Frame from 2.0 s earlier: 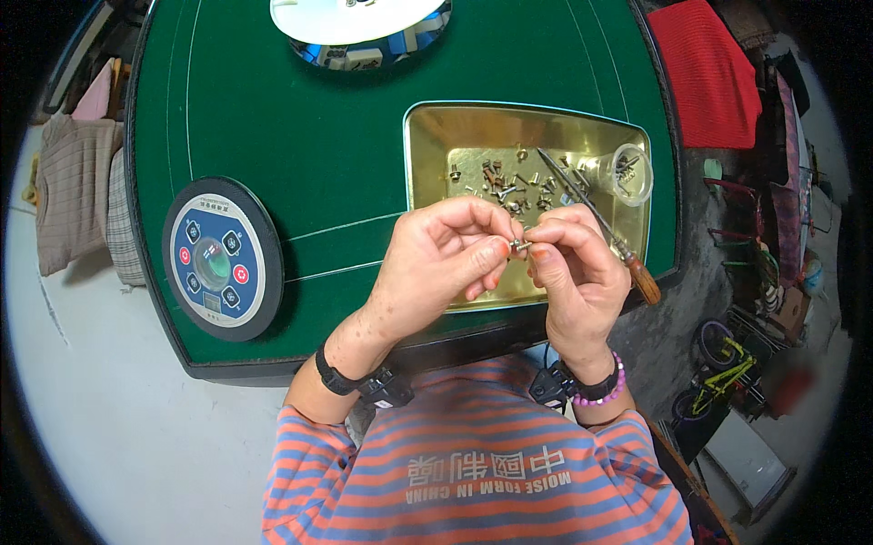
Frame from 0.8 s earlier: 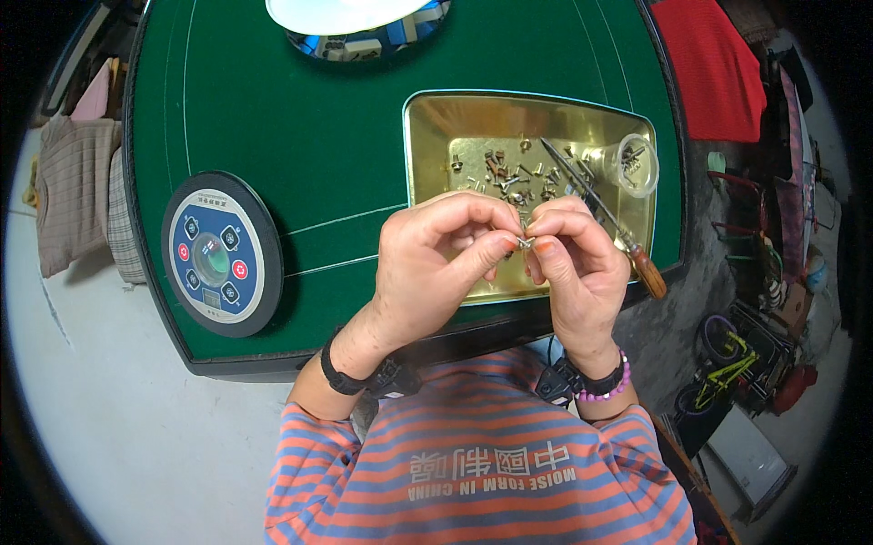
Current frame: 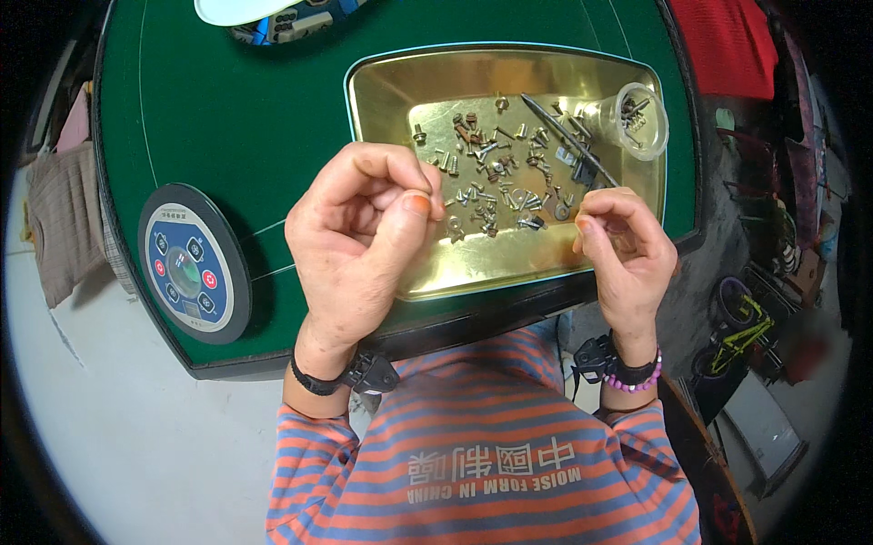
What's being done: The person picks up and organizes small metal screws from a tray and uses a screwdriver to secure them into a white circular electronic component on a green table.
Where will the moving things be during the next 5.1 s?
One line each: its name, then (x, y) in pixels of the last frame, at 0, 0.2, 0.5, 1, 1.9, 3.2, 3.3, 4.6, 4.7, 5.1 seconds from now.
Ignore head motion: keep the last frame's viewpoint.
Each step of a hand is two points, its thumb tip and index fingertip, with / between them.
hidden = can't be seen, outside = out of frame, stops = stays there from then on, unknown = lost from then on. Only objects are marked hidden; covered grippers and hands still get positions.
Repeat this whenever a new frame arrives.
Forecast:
small silver screw: (432, 195) (437, 197) (449, 201) (470, 198) (494, 231) (480, 210) (480, 209) (499, 235) (499, 236) (469, 212)
small silver screw: hidden hidden hidden (521, 197) (516, 235) hidden hidden hidden hidden hidden
small silver screw: hidden hidden hidden hidden hidden hidden (510, 197) (526, 240) (542, 237) hidden
left hand: (419, 192)/(418, 177) (426, 197)/(425, 180) (433, 192)/(443, 183) (452, 198)/(463, 176) (481, 217)/(495, 215) (469, 206)/(468, 199) (469, 207)/(469, 197) (485, 227)/(495, 224) (486, 229)/(493, 226) (461, 207)/(459, 198)
right hand: (586, 216)/(591, 205) (558, 218)/(562, 207) (518, 200)/(530, 189) (528, 197)/(525, 182) (529, 229)/(512, 208) (533, 203)/(529, 190) (531, 214)/(531, 196) (537, 236)/(525, 215) (552, 234)/(542, 214) (593, 219)/(592, 205)

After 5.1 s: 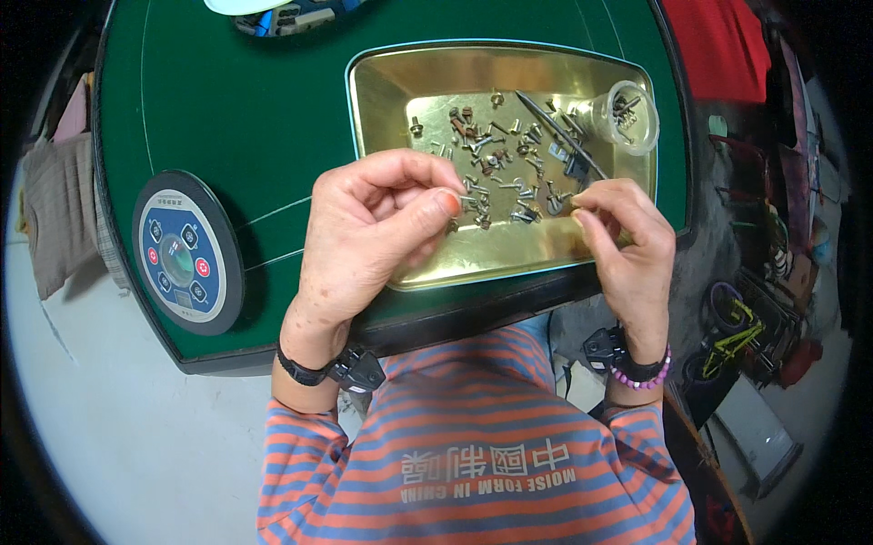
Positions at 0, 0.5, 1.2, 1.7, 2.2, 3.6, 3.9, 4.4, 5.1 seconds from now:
small clear plastic cup: (626, 117) (626, 117) (626, 117) (626, 117) (626, 119) (666, 158) (648, 166) (636, 171) (630, 171)
small silver screw: (465, 200) (463, 198) (460, 196) (449, 205) (403, 174) (417, 185) (410, 185) (418, 196) (418, 199)
right hand: (586, 214)/(586, 200) (545, 210)/(550, 203) (579, 209)/(583, 198) (557, 225)/(563, 210) (612, 148)/(623, 87) (661, 186)/(669, 111) (637, 187)/(648, 128) (639, 190)/(643, 132) (625, 106)/(596, 72)

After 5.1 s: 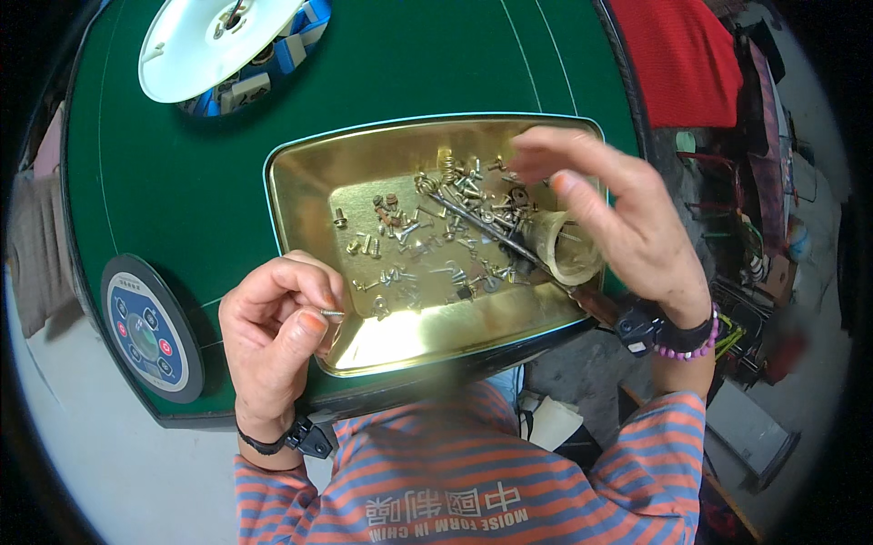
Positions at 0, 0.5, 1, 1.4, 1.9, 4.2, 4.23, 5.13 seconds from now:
small silver screw: (331, 313) (333, 318) (330, 318) (329, 320) (327, 319) (348, 320) stops
left hand: (316, 316)/(325, 301) (321, 316)/(324, 305) (317, 314)/(321, 305) (314, 317)/(316, 307) (317, 316)/(318, 306) (339, 322)/(342, 308) stops
right hand: (562, 177)/(532, 138) (566, 176)/(554, 165) (564, 143)/(562, 132) (574, 185)/(567, 168) (566, 199)/(559, 182) (505, 197)/(494, 183) (505, 191)/(495, 177) (524, 170)/(521, 158)

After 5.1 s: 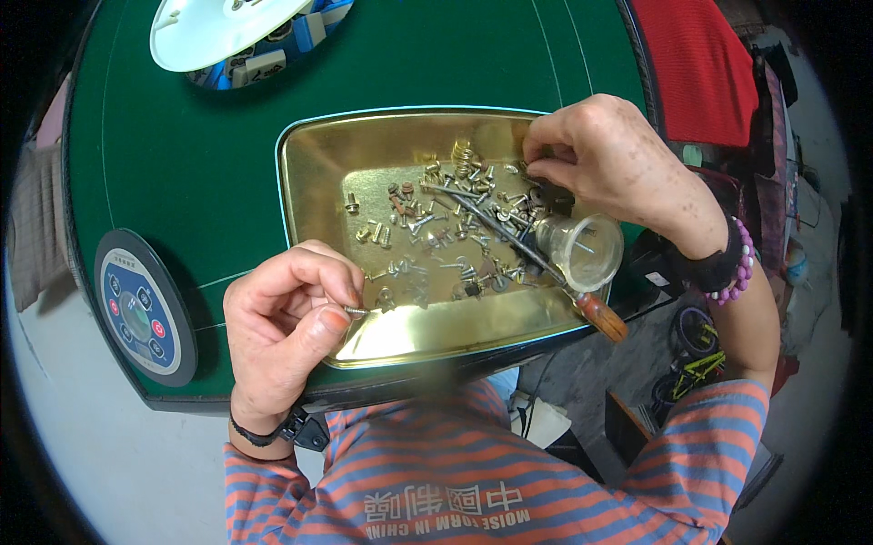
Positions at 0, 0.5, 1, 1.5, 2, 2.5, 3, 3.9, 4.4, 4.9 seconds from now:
wooden-handled screwdriver: (544, 264) (544, 264) (544, 264) (544, 264) (544, 264) (544, 264) (544, 264) (557, 249) (573, 270) (543, 219)
small silver screw: (355, 311) (361, 310) (371, 302) (360, 272) (385, 284) (412, 336) (385, 310) (359, 291) (351, 309) hidden
small silver screw: hidden hidden hidden hidden (475, 285) (418, 341) hidden hidden hidden hidden
left hand: (349, 314)/(348, 297) (351, 311)/(354, 294) (358, 303)/(362, 284) (348, 279)/(347, 263) (381, 293)/(376, 272) (400, 343)/(398, 329) (360, 307)/(398, 295) (341, 291)/(371, 281) (329, 306)/(358, 290) (306, 258)/(297, 250)
right hand: (544, 171)/(541, 159) (544, 188)/(540, 183) (541, 185)/(546, 180) (555, 183)/(556, 180) (489, 281)/(488, 272) (423, 345)/(410, 345) (514, 361)/(497, 353) (594, 321)/(606, 305) (584, 351)/(595, 332) (508, 331)/(514, 327)

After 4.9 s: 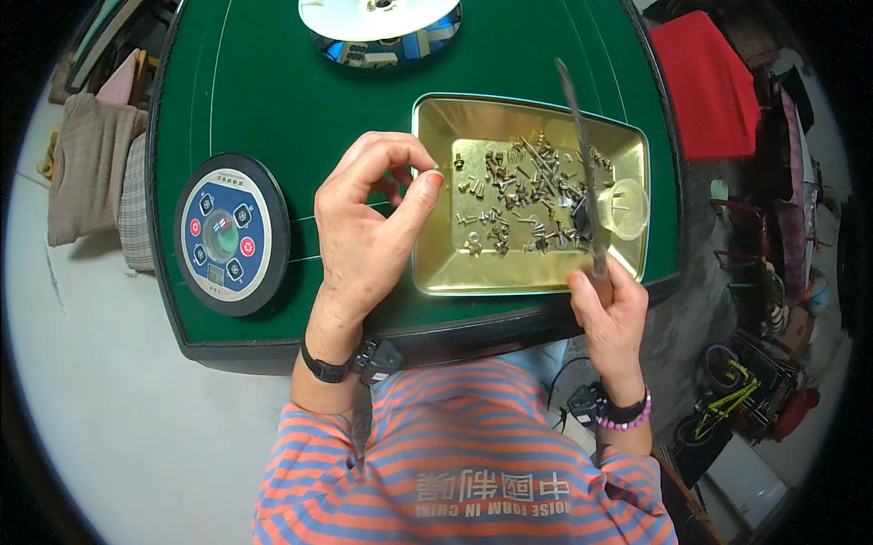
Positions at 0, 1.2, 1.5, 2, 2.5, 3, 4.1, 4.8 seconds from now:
wooden-handled screwdriver: (591, 191) (589, 137) (544, 142) (563, 128) (584, 151) (534, 253) (509, 216) (540, 22)
small silver screw: hidden hidden hidden (488, 215) (495, 207) (444, 153) (397, 180) (446, 77)
left hand: (431, 178)/(425, 172) (449, 206)/(443, 198) (468, 211)/(467, 203) (475, 202)/(491, 203) (467, 196)/(485, 191) (405, 149)/(428, 151) (355, 122)/(374, 131) (405, 13)/(424, 19)
right hand: (568, 273)/(572, 273) (544, 212)/(547, 211) (511, 235)/(515, 224) (507, 238)/(513, 226) (533, 259)/(532, 250) (563, 332)/(565, 292) (584, 259)/(584, 213) (618, 6)/outside

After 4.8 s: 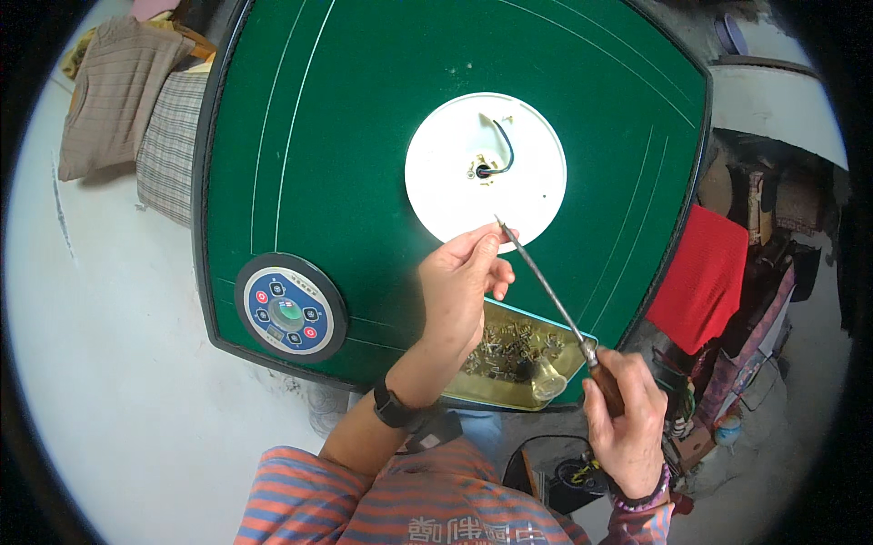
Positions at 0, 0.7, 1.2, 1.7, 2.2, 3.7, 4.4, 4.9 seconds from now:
wooden-handled screwdriver: (567, 319) (567, 252) (559, 238) (566, 230) (570, 224) (566, 225) (611, 236) (627, 357)
small silver screw: (498, 219) (511, 200) (513, 198) (491, 186) (484, 181) (488, 186) hidden hidden
left hand: (494, 233)/(507, 227) (519, 219)/(513, 191) (516, 213)/(515, 189) (517, 201)/(540, 195) (521, 194)/(540, 192) (525, 208)/(539, 207) (499, 185)/(495, 178) (464, 364)/(468, 356)
right hand: (594, 382)/(605, 356) (607, 305)/(606, 268) (607, 292)/(601, 253) (604, 263)/(601, 230) (631, 271)/(604, 212) (616, 273)/(623, 236) (649, 275)/(658, 254) (643, 404)/(627, 382)

